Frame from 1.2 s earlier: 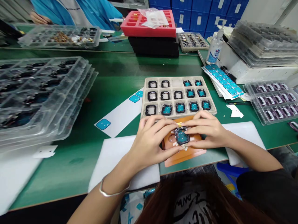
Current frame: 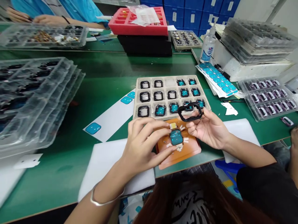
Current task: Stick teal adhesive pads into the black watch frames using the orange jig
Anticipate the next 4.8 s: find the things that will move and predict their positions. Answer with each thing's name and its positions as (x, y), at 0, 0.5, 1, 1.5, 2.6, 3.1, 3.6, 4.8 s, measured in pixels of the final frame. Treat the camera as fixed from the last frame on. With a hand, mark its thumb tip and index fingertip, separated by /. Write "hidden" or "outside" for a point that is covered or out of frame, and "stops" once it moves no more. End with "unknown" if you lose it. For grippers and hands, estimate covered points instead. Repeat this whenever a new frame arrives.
black watch frame: (190, 112) (176, 137) (176, 138) (177, 137) (175, 136) (175, 136) (175, 137) (181, 145)
teal adhesive pad: (176, 137) (175, 138) (175, 139) (174, 141) (175, 137) (175, 137) (175, 137) (181, 145)
left hand: (174, 143)/(171, 134) (179, 154)/(179, 142) (171, 152)/(169, 144) (172, 157)/(165, 137) (176, 146)/(170, 129) (175, 145)/(171, 129) (177, 145)/(172, 131) (170, 150)/(180, 142)
right hand: (196, 109)/(190, 116) (186, 133)/(180, 136) (184, 136)/(177, 139) (184, 146)/(180, 134) (180, 145)/(178, 137) (180, 145)/(178, 137) (180, 146)/(180, 137) (190, 163)/(176, 133)

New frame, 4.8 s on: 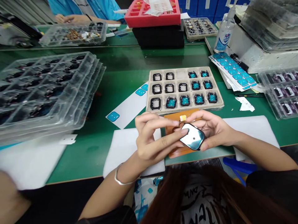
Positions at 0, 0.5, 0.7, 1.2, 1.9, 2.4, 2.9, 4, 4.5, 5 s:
black watch frame: (192, 136) (192, 140) (192, 140) (189, 137) (194, 128) (195, 131) (194, 134) (181, 75) stops
black watch frame: (183, 87) (183, 87) (183, 87) (183, 87) (183, 87) (183, 87) (183, 87) (183, 85) (189, 86) (192, 107)
teal adhesive pad: (192, 136) (192, 140) (192, 140) (189, 137) (194, 129) (194, 132) (194, 134) (181, 75) stops
teal adhesive pad: (113, 116) (113, 116) (113, 116) (113, 116) (115, 114) (115, 113) hidden hidden hidden (108, 91)
white backing strip: (128, 108) (128, 108) (128, 108) (128, 108) (131, 106) (132, 106) (134, 104) (132, 98) (132, 96) (128, 87)
left hand: (181, 140)/(191, 132) (177, 139)/(185, 146) (175, 140)/(186, 149) (181, 140)/(195, 146) unknown
right hand: (201, 155)/(187, 124) (206, 169)/(191, 131) (203, 168)/(193, 131) (198, 162)/(189, 130) (200, 148)/(192, 119) (201, 150)/(192, 122) (201, 153)/(191, 124) (182, 89)/(181, 86) (184, 88)/(184, 80) (197, 108)/(190, 104)

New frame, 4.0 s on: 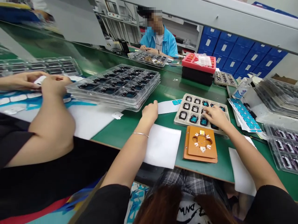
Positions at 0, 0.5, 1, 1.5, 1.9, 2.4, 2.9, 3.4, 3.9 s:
black watch frame: (204, 111) (209, 113) (211, 127) (217, 126) (217, 127) (213, 130) (214, 133) (210, 138) (209, 136)
teal adhesive pad: hidden hidden (165, 99) (196, 122) (204, 140) (205, 139) (207, 140) stops
white backing strip: (166, 107) (166, 106) (172, 100) (164, 110) stops
left hand: (160, 112)/(156, 107) (159, 110)/(155, 107) (169, 103)/(166, 97) (193, 137)/(194, 125) (200, 150)/(202, 142) (198, 152)/(204, 145) (199, 155)/(204, 146) stops
right hand: (204, 113)/(203, 111) (206, 113)/(207, 108) (215, 129)/(211, 125) (219, 130)/(217, 123) (219, 130)/(216, 124) (213, 133)/(213, 127) (213, 134)/(216, 133) (205, 142)/(210, 135) (208, 139)/(211, 135)

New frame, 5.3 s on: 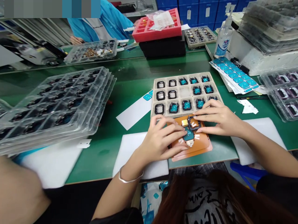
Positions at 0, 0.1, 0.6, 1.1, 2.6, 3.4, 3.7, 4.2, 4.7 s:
black watch frame: (194, 123) (193, 125) (188, 132) (187, 132) (200, 117) (188, 139) (188, 142) (191, 143) (189, 145)
teal adhesive pad: (189, 134) (187, 134) (188, 132) (187, 133) (200, 117) (188, 139) (188, 142) (191, 143) (189, 145)
left hand: (187, 146)/(187, 134) (185, 141)/(184, 129) (188, 143)/(182, 124) (188, 142)/(183, 126) (190, 144)/(193, 121) (187, 149)/(185, 133) (187, 154)/(186, 133) (189, 155)/(191, 136) (190, 155)/(189, 142)
right hand: (197, 130)/(193, 122) (195, 133)/(193, 125) (192, 141)/(189, 132) (191, 142)/(189, 133) (204, 119)/(190, 114) (196, 140)/(185, 128) (195, 150)/(185, 132) (192, 133)/(190, 134) (196, 127)/(186, 132)

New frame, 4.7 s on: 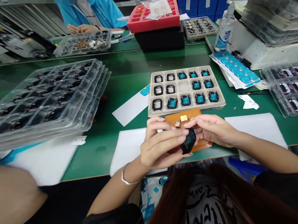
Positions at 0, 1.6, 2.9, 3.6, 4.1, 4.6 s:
black watch frame: (188, 141) (185, 135) (193, 102) (180, 82) hidden hidden
teal adhesive pad: (188, 141) (185, 135) (193, 102) (180, 82) hidden hidden
teal adhesive pad: (145, 92) (145, 92) (145, 92) (140, 90) (143, 87) (134, 79)
left hand: (190, 151)/(189, 138) (185, 140)/(190, 146) (147, 90)/(142, 87) (145, 89)/(143, 90) (145, 90)/(142, 90) (137, 82)/(135, 78)
right hand: (196, 122)/(185, 128) (194, 152)/(183, 132) (200, 105)/(192, 100) (184, 87)/(178, 85) (174, 94)/(171, 90) (173, 92)/(169, 88)

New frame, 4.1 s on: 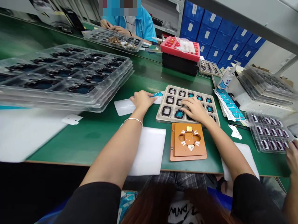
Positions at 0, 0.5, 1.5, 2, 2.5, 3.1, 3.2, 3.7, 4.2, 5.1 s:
black watch frame: (180, 103) (182, 102) (199, 131) (199, 131) (198, 134) (198, 131) (198, 132) (196, 133) (190, 137) (189, 138)
teal adhesive pad: (157, 95) (159, 88) (193, 136) stops
left hand: (156, 97)/(153, 96) (158, 90)/(156, 86) (193, 135)/(192, 135) (190, 147)/(189, 144) (189, 149)/(188, 145) (189, 149)/(189, 145) (189, 150)/(188, 145) (191, 150)/(188, 143) (190, 145)/(186, 131) (190, 146)/(184, 135)
right hand: (182, 108)/(180, 105) (181, 107)/(179, 103) (202, 139)/(201, 139) (204, 138)/(202, 128) (196, 141)/(198, 126) (199, 138)/(200, 127) (201, 137)/(200, 131) (198, 141)/(196, 132) (191, 146)/(191, 138) (192, 147)/(191, 139)

